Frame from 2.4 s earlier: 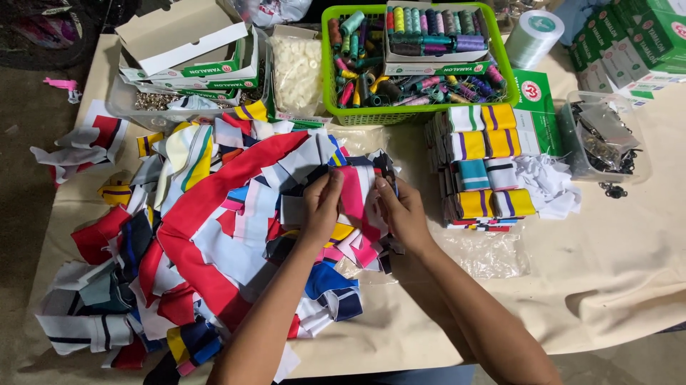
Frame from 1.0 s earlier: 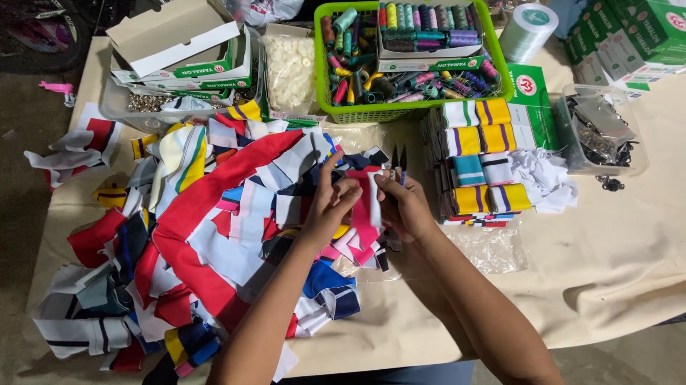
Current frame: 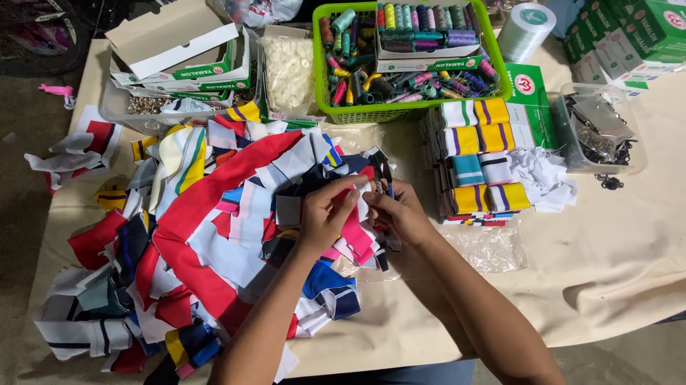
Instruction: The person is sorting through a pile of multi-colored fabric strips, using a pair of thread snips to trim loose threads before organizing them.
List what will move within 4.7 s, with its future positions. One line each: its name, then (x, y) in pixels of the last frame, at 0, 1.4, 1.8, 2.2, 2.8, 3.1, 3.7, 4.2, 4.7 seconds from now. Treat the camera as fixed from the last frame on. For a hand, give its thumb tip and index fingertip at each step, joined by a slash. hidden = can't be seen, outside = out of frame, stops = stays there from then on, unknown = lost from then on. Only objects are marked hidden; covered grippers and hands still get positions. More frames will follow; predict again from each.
pink and white fabric strip: (355, 219) (368, 202) (358, 216) (359, 216) (356, 218) (346, 213) (344, 211) (350, 213) (350, 214)
thread snips with blue handle: (385, 180) (408, 170) (389, 180) (391, 176) (390, 180) (386, 170) (360, 192) stops
left hand: (358, 191)/(369, 179) (342, 185)/(355, 192) (354, 185)/(354, 202) (359, 187)/(334, 161) (358, 187)/(359, 170) (340, 178)/(337, 158) (341, 180)/(329, 154) (351, 188)/(338, 163) (351, 188)/(338, 164)
right hand: (365, 196)/(368, 203) (380, 178)/(385, 182) (362, 189)/(363, 190) (365, 184)/(365, 184) (362, 184)/(365, 185) (385, 167)/(371, 188) (361, 183)/(354, 216) stops

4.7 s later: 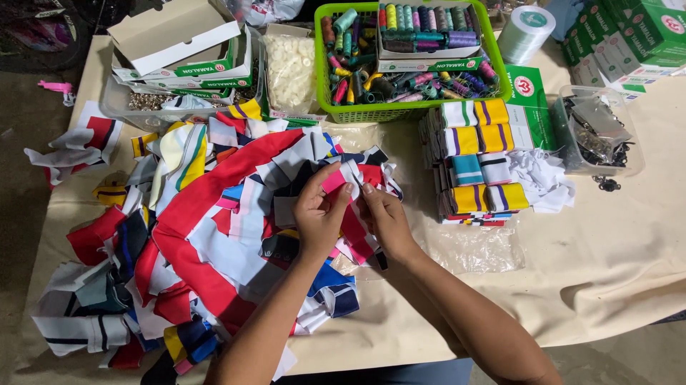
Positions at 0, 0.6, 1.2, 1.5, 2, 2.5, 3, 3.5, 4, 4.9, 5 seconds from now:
pink and white fabric strip: (350, 212) (353, 214) (354, 215) (356, 215) (351, 208) (359, 215) (369, 210) (354, 214) (376, 205) (315, 191) (301, 186)
thread snips with blue handle: (361, 189) (366, 190) (368, 188) (368, 188) (405, 173) (384, 182) (402, 172) (376, 192) (410, 165) (397, 179) (414, 174)
left hand: (352, 186)/(339, 163) (356, 190)/(344, 165) (361, 192)/(350, 167) (362, 193)/(350, 167) (359, 193)/(345, 159) (364, 197)/(362, 163) (333, 171)/(337, 167) (349, 180)/(332, 186) (348, 179)/(359, 208) (283, 161)/(297, 168) (259, 163)/(270, 165)
right hand: (365, 182)/(358, 214) (368, 180)/(365, 213) (372, 180)/(367, 213) (371, 179)/(367, 212) (388, 165)/(381, 175) (356, 195)/(375, 210) (373, 183)/(378, 196) (354, 208)/(376, 219) (377, 170)/(387, 185) (370, 184)/(372, 182) (381, 174)/(385, 174)

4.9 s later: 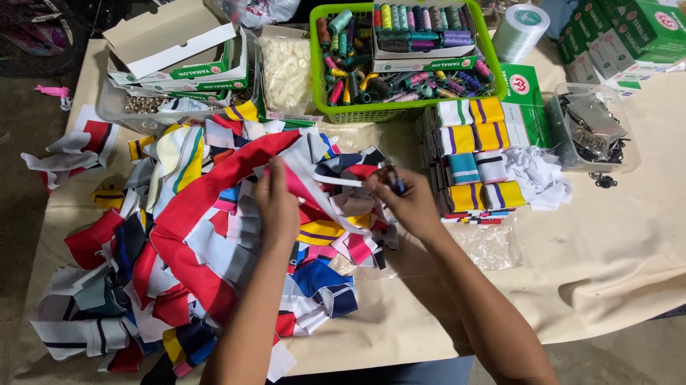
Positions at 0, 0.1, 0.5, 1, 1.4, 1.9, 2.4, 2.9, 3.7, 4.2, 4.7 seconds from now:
pink and white fabric strip: (311, 192) (297, 188) (337, 208) (347, 212) (347, 211) (342, 204) (348, 215) (357, 213) (353, 214) (339, 206) (330, 202)
thread snips with blue handle: (393, 180) (409, 174) (440, 167) (379, 187) (380, 187) (378, 185) (382, 183) (393, 170) (386, 179) (372, 187) (351, 188)
left hand: (278, 163)/(293, 170) (255, 165)/(266, 167) (317, 175)/(318, 177) (353, 197)/(351, 194) (363, 194)/(358, 202) (343, 187)/(307, 153) (352, 193)/(337, 151) (356, 190)/(358, 167) (366, 196)/(362, 165) (328, 176)/(329, 159) (333, 184)/(320, 155)
right hand: (366, 185)/(369, 183) (377, 175)/(382, 174) (422, 155)/(423, 147) (352, 194)/(362, 204) (355, 192)/(365, 200) (352, 195)/(359, 202) (358, 195)/(360, 194) (367, 189)/(364, 177) (359, 194)/(361, 187) (376, 174)/(359, 187) (357, 185)/(364, 219)

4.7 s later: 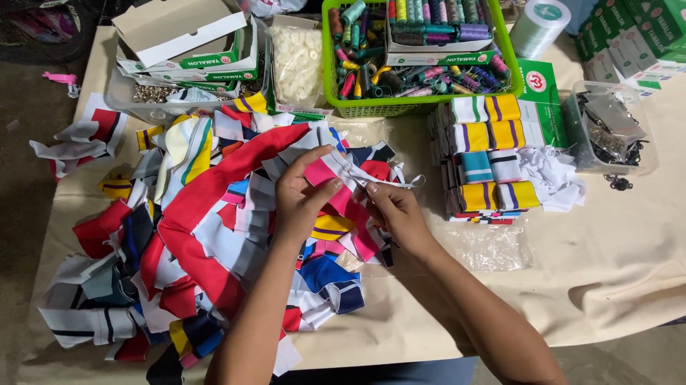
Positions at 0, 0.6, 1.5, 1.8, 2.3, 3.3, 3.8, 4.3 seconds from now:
pink and white fabric strip: (341, 198) (347, 204) (350, 202) (349, 201) (350, 201) stops
left hand: (344, 179)/(332, 149) (351, 185)/(342, 156) (354, 189)/(345, 155) (356, 192)/(347, 156) (358, 195)/(351, 159) (365, 203)/(358, 164) (373, 204)/(367, 159) (370, 204)/(360, 156)

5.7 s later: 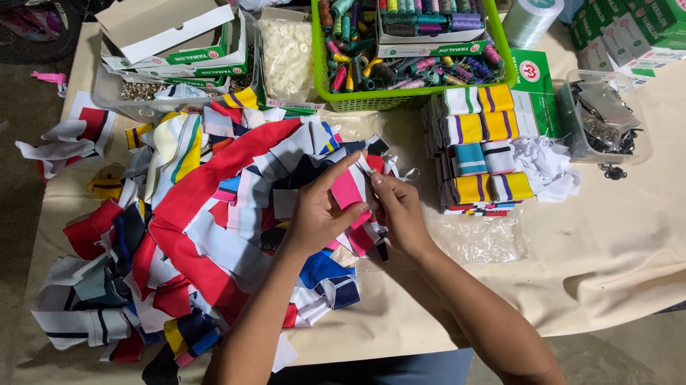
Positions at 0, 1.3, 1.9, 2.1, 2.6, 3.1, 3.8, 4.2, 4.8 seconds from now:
pink and white fabric strip: (353, 197) (355, 196) (357, 198) (360, 198) (358, 197) (360, 203) (365, 189) (346, 208) (332, 195)
thread snips with blue handle: (370, 174) (373, 173) (374, 173) (377, 172) (376, 172) (406, 169) (408, 162) (385, 178) (359, 179)
left hand: (372, 210)/(362, 153) (373, 214)/(362, 149) (374, 216)/(364, 149) (374, 215)/(367, 147) (374, 215)/(365, 148) (374, 226)/(370, 152) (324, 162)/(332, 167) (340, 175)/(341, 198) (332, 164)/(325, 166)
right hand: (374, 171)/(374, 203) (377, 171)/(371, 204) (375, 168)/(369, 202) (378, 170)/(372, 201) (379, 169)/(373, 202) (381, 163)/(381, 161) (376, 176)/(389, 188) (359, 188)/(360, 185) (366, 173)/(367, 213)

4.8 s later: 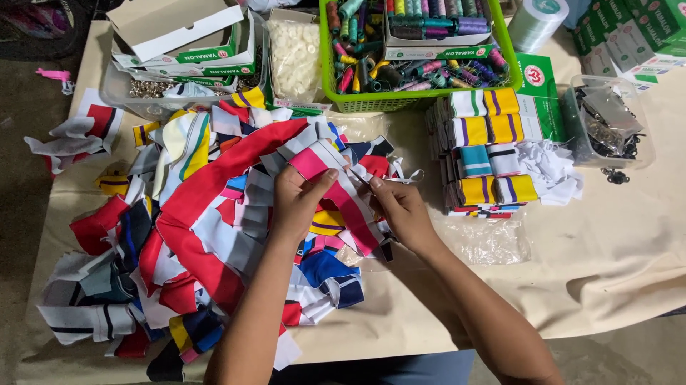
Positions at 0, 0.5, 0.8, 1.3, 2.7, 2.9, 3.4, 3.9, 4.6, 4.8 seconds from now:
left hand: (339, 165)/(332, 167) (355, 184)/(341, 164) (354, 185)/(339, 167) (355, 181)/(341, 167) (364, 187)/(350, 166) (365, 189)/(353, 166) (362, 186)/(352, 161) stops
right hand: (372, 174)/(372, 214) (370, 180)/(371, 219) (367, 179)/(368, 218) (370, 181)/(370, 220) (369, 177)/(370, 214) (366, 178)/(367, 215) (369, 185)/(370, 216) (370, 195)/(363, 208) stops

